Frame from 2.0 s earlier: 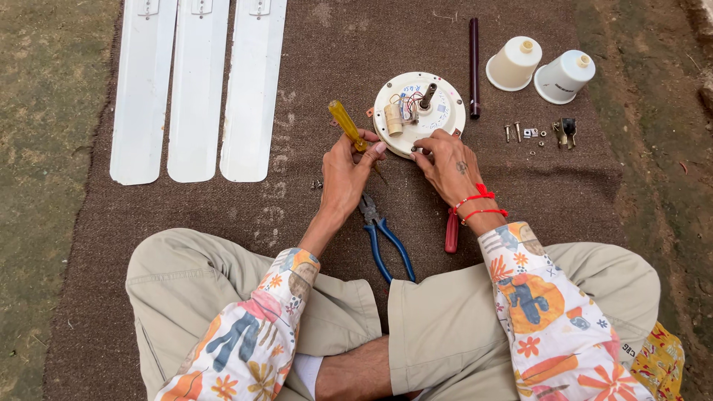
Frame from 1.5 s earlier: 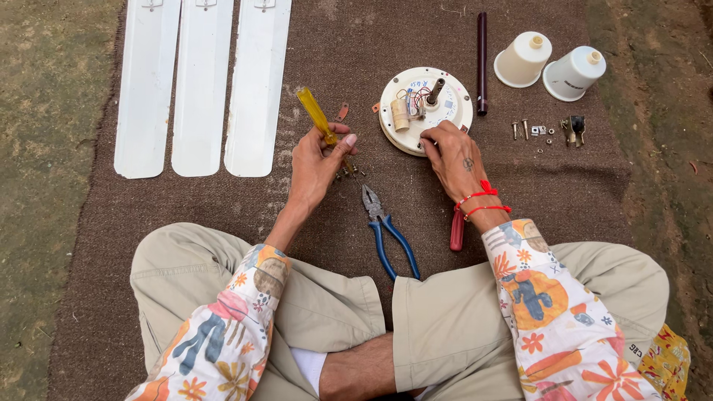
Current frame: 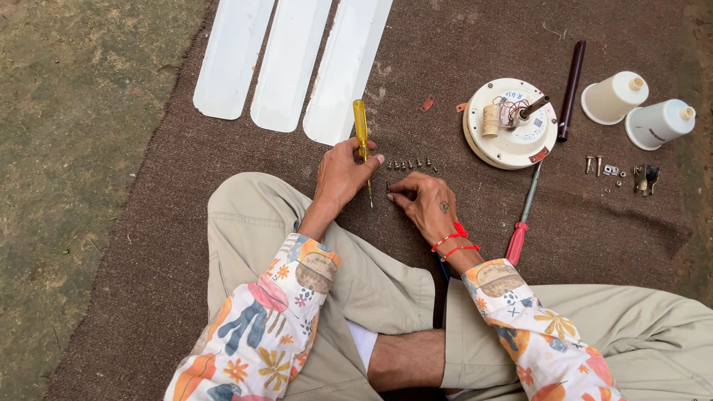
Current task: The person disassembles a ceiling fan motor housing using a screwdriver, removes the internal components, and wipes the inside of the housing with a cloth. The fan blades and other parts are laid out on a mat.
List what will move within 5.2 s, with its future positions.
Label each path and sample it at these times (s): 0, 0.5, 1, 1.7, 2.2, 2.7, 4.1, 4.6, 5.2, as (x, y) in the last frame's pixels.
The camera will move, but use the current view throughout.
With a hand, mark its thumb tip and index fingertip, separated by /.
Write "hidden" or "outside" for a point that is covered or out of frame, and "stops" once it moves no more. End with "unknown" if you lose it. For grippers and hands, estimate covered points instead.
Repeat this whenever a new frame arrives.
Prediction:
yellow-handled screwdriver: (364, 150) (367, 158) (378, 165) (505, 186) (514, 197) (506, 195) (485, 201) (492, 197) (493, 203)
blue-handled pliers: (444, 267) (445, 232) (469, 236) stops
small reddish-brown spacer strip: (428, 104) (428, 104) (428, 104) (428, 104) (428, 105) (427, 107) (386, 143) stops
small orange spacer strip: (461, 107) (461, 107) (461, 107) (461, 107) (461, 107) (461, 107) (457, 110) (452, 108) (415, 140)
left hand: (381, 158)/(370, 149) (386, 163)/(375, 155) (399, 175)/(387, 165) (503, 193)/(492, 190) (475, 92)/(469, 93) (427, 93)/(425, 89) (455, 111)/(447, 102) (451, 109)/(443, 104) (418, 150)/(406, 148)
right hand: (391, 197)/(391, 189) (430, 221)/(457, 195) (460, 231)/(486, 212) (524, 163)/(506, 160) (533, 158)/(523, 165) (511, 168)/(511, 165) (471, 171)/(472, 166) (484, 166)/(482, 160) (483, 173)/(482, 167)

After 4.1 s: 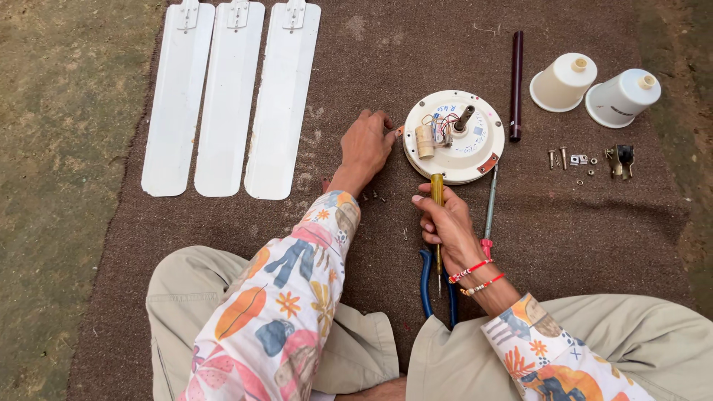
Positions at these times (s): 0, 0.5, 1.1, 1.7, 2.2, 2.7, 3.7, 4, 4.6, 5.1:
yellow-handled screwdriver: (438, 228) (442, 225) (447, 229) (526, 196) (524, 190) (523, 193) (496, 204) (485, 203) (508, 185) (496, 196)
small orange spacer strip: (399, 131) (400, 128) (353, 177) stops
small reddish-brown spacer strip: (488, 164) (488, 164) (488, 164) (494, 163) (495, 160) (500, 150) hidden hidden hidden hidden
left hand: (396, 133)/(386, 126) (399, 128)/(389, 125) (358, 188)/(346, 188) (492, 180)/(486, 161) (501, 162)/(489, 157) (501, 155)/(488, 154) (392, 151)/(385, 148) (405, 112)/(399, 111) (427, 170)/(416, 176) (416, 114)/(409, 116)
right hand: (414, 200)/(419, 191) (423, 194)/(425, 185) (426, 201)/(429, 191) (534, 156)/(537, 149) (536, 152)/(538, 145) (533, 155)/(534, 150) (488, 165)/(497, 168) (481, 186)/(495, 177) (500, 168)/(515, 154) (493, 180)/(508, 166)

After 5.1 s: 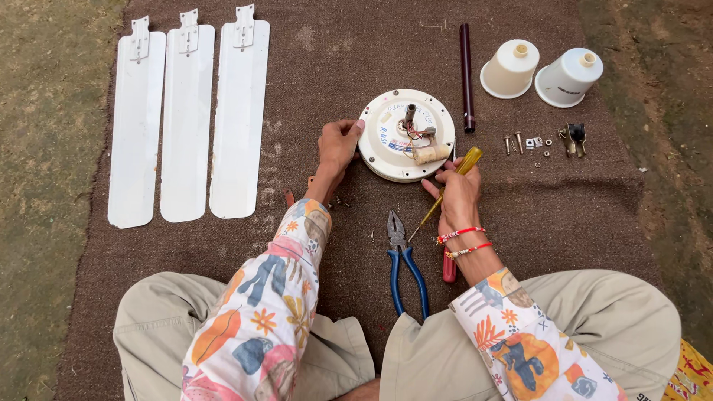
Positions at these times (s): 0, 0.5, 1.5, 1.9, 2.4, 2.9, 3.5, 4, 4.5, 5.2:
yellow-handled screwdriver: (446, 190) (455, 183) (432, 135) (430, 139) (428, 142) (433, 144) (430, 145) (435, 143) (436, 140) (450, 141)
round white fan motor housing: (405, 135) (392, 142) stops
left hand: (361, 124)/(357, 127) (372, 172)/(342, 161) (419, 164)/(429, 150) (423, 167)/(430, 142) (417, 168)/(425, 148) (418, 172)/(420, 162) (430, 169)/(438, 149) (430, 168)/(437, 156) (435, 160)/(440, 147) (442, 164)/(444, 147)
right hand: (440, 176)/(452, 161) (452, 156)/(463, 155) (416, 147)/(435, 119) (425, 141)/(432, 115) (422, 143)/(427, 122) (417, 153)/(423, 130) (420, 149)/(425, 147) (427, 141)/(426, 142) (430, 138)/(422, 142) (436, 142)/(450, 129)

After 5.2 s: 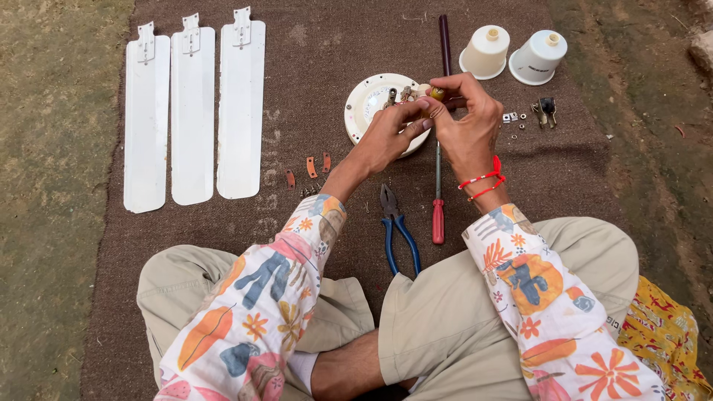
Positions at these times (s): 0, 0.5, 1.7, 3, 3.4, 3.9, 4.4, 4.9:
yellow-handled screwdriver: (435, 98) (413, 119) (407, 122) (414, 110) (414, 111) (413, 113) (413, 113) (413, 120)
left hand: (429, 124)/(431, 109) (416, 125)/(417, 110) (416, 127)/(407, 110) (423, 120)/(421, 100) (424, 119)/(423, 97) (422, 118)/(419, 84) (420, 120)/(415, 100) (424, 124)/(415, 93)
right hand: (420, 96)/(432, 83) (413, 110)/(405, 87) (402, 109)/(396, 102) (424, 94)/(423, 69) (421, 91)/(416, 69) (412, 97)/(410, 71) (405, 103)/(411, 76) (410, 101)/(410, 87)

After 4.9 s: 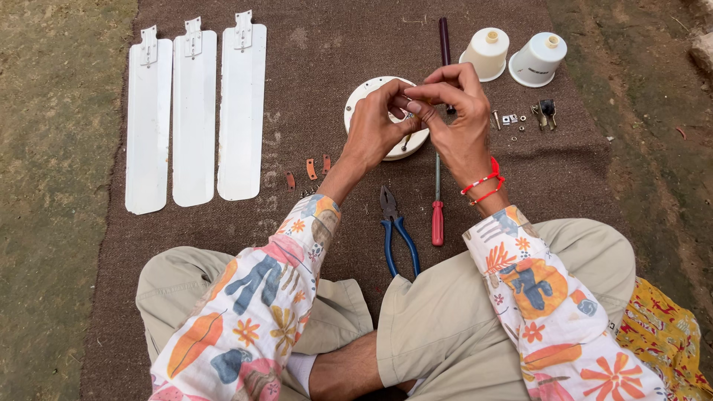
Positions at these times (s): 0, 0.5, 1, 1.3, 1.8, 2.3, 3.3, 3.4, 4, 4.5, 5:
left hand: (422, 124)/(414, 94) (428, 123)/(422, 80) (428, 125)/(421, 70) (421, 125)/(413, 78) (425, 124)/(417, 72) (420, 121)/(414, 71) (425, 120)/(420, 100) (421, 121)/(414, 107) (418, 128)/(407, 108) (424, 124)/(415, 92) (428, 117)/(423, 97)
right hand: (408, 100)/(408, 86) (418, 97)/(412, 81) (425, 89)/(413, 75) (408, 102)/(411, 82) (413, 97)/(409, 80) (424, 91)/(413, 71) (413, 92)/(417, 63) (412, 92)/(411, 62) (402, 104)/(401, 87) (405, 97)/(403, 81) (420, 87)/(418, 73)

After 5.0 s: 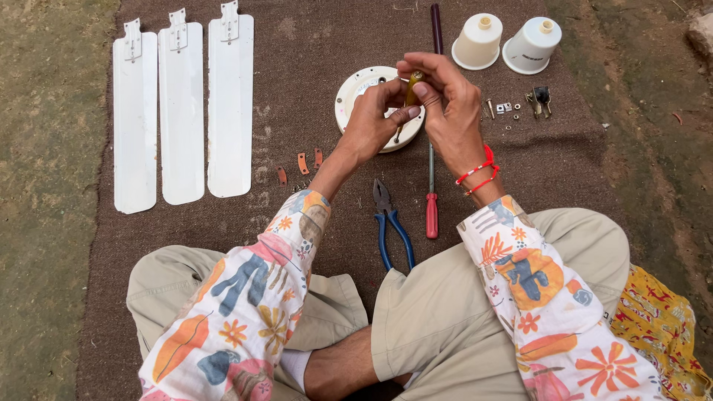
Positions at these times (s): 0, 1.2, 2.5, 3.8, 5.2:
yellow-handled screwdriver: (408, 105) (399, 97) (378, 233) (260, 234) (262, 233)
small dark metal screw: (397, 140) (397, 140) (398, 144) (282, 218) (289, 217)
left hand: (423, 112)/(418, 91) (403, 99)/(399, 87) (379, 219)/(372, 205) (253, 223)/(251, 213) (257, 223)/(257, 212)
right hand: (414, 82)/(412, 67) (420, 79)/(429, 45) (402, 145)/(404, 141) (298, 224)/(292, 215) unknown

